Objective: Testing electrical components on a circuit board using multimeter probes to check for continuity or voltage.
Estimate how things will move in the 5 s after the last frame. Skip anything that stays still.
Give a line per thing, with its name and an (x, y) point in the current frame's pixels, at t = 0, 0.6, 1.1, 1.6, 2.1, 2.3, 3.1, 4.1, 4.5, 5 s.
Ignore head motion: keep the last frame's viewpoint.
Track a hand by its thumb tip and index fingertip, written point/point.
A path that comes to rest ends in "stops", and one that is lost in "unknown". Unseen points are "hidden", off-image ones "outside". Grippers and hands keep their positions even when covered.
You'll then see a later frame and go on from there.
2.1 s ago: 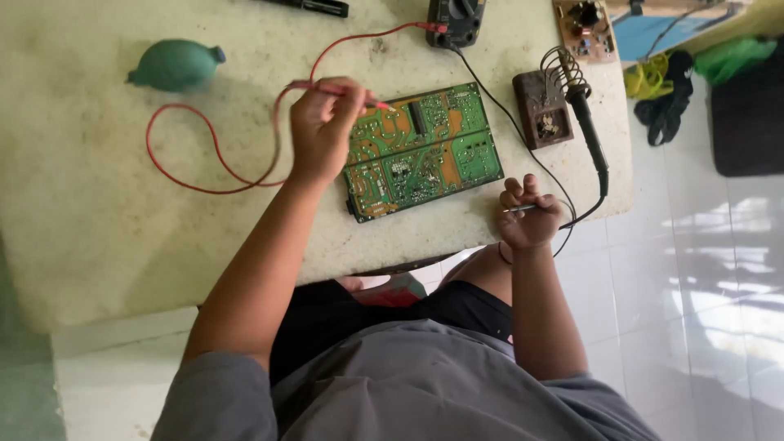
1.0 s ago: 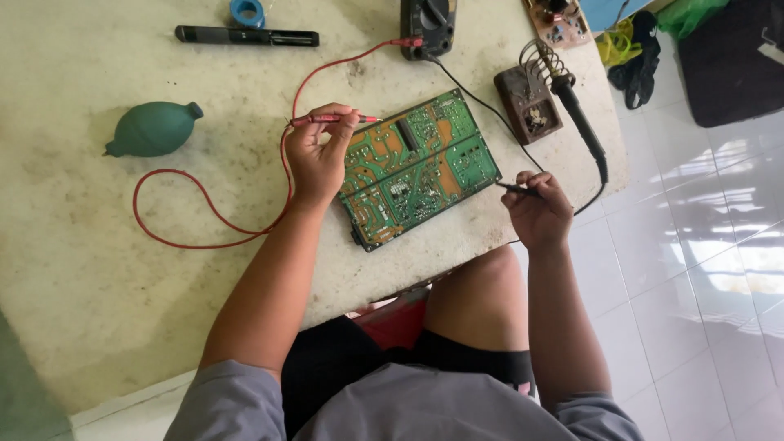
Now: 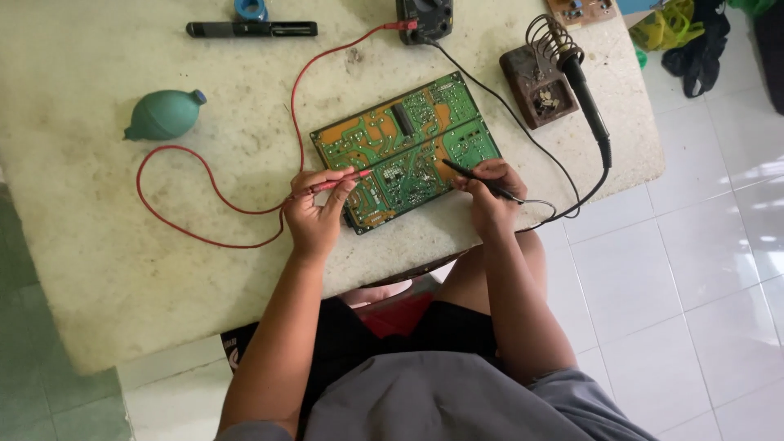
red multimeter probe: (334, 183) (339, 189) (342, 192) (359, 201) (368, 203) stops
left hand: (353, 180)/(340, 177) (361, 184)/(348, 180) (367, 189)/(354, 188) (379, 194)/(374, 194) (387, 196)/(386, 195) stops

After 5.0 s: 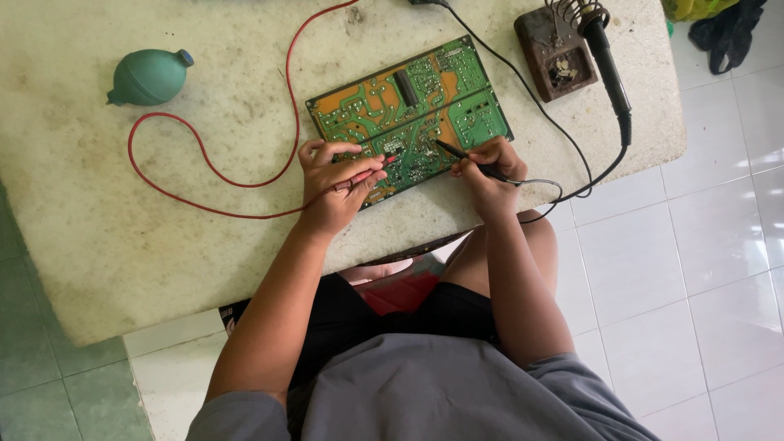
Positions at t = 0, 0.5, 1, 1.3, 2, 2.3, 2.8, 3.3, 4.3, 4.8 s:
red multimeter probe: (364, 175) (364, 175) (364, 175) (364, 174) (361, 174) (346, 175) stops
left hand: (385, 169)/(381, 167) (384, 169)/(381, 167) (384, 170)/(380, 169) (384, 169)/(381, 167) (383, 168)/(378, 167) (367, 165)/(363, 165) stops

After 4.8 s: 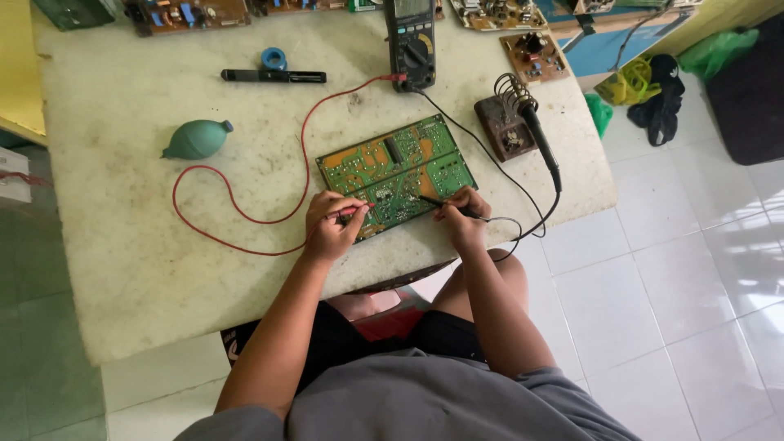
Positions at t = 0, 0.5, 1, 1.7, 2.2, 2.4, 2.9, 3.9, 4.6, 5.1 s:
red multimeter probe: (347, 212) (345, 217) (346, 218) (330, 203) (330, 199) (332, 198) (337, 202) (343, 209) stops
left hand: (366, 207)/(361, 204) (364, 213)/(360, 211) (365, 214)/(360, 214) (353, 196)/(346, 197) (353, 194)/(347, 194) (356, 195)/(351, 194) (359, 201)/(352, 199) (367, 208)/(361, 205) stops

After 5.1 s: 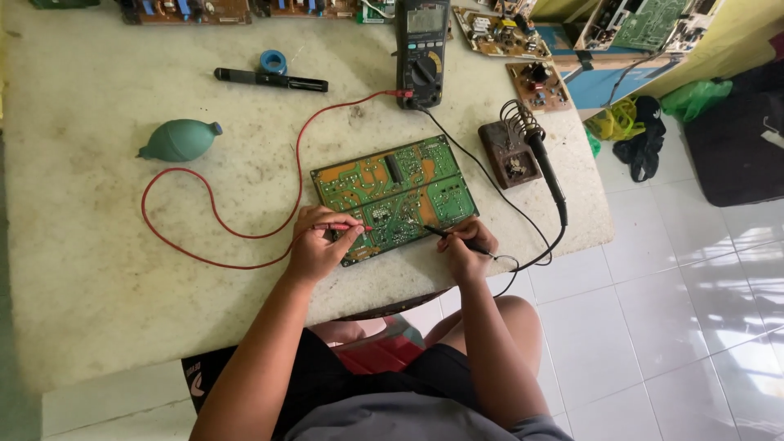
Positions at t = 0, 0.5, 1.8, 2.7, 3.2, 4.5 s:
red multimeter probe: (342, 227) (341, 225) (336, 221) (316, 216) stops
black multimeter probe: (458, 240) (458, 239) (466, 241) (457, 203) (441, 188) (429, 213)
left hand: (362, 228)/(356, 224) (362, 225)/(357, 223) (359, 221)/(353, 216) (341, 210)/(335, 209) stops
right hand: (451, 236)/(459, 242) (449, 236)/(458, 241) (460, 237)/(467, 240) (446, 201)/(453, 202) (430, 184)/(433, 183) (420, 207)/(428, 215)

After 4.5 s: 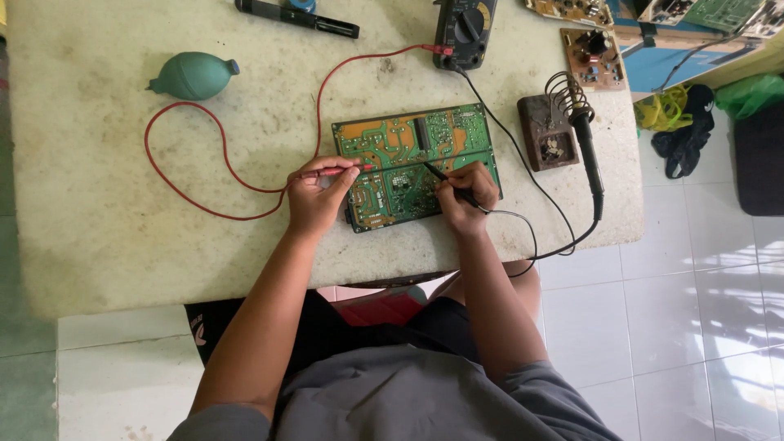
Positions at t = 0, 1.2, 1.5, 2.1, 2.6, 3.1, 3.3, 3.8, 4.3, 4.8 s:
red multimeter probe: (334, 170) (335, 172) (334, 171) (337, 171) (337, 170) (334, 170) (335, 170) (317, 171) (322, 176) (322, 178)
black multimeter probe: (453, 186) (452, 186) (452, 186) (453, 188) (453, 186) (453, 185) (457, 188) (415, 192) (406, 194) (406, 194)
left hand: (361, 168)/(356, 165) (359, 169)/(355, 168) (359, 169)/(355, 168) (359, 168)/(355, 168) (360, 168)/(355, 169) (359, 168)/(355, 167) (358, 168)/(355, 165) (340, 164)/(335, 164) (343, 173)/(342, 170) (343, 173)/(340, 172)
right hand: (444, 179)/(452, 189) (443, 179)/(452, 190) (443, 179)/(451, 188) (445, 180)/(451, 189) (445, 180)/(451, 187) (446, 180)/(451, 189) (448, 180)/(455, 190) (407, 187)/(413, 193) (399, 188)/(404, 195) (398, 190)/(401, 195)

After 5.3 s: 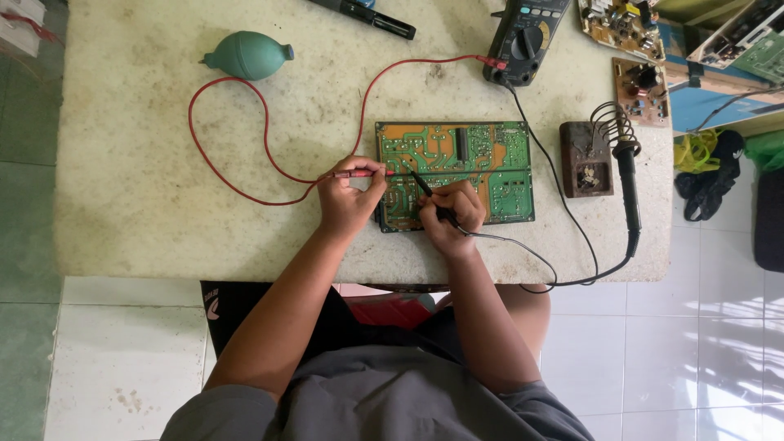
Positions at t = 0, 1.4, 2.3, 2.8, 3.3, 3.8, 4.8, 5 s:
black multimeter probe: (437, 203) (437, 201) (494, 195) (552, 169) stops
right hand: (430, 197)/(433, 202) (429, 196)/(435, 204) (485, 181)/(490, 190) (547, 167)/(555, 169) (546, 170)/(555, 174) stops

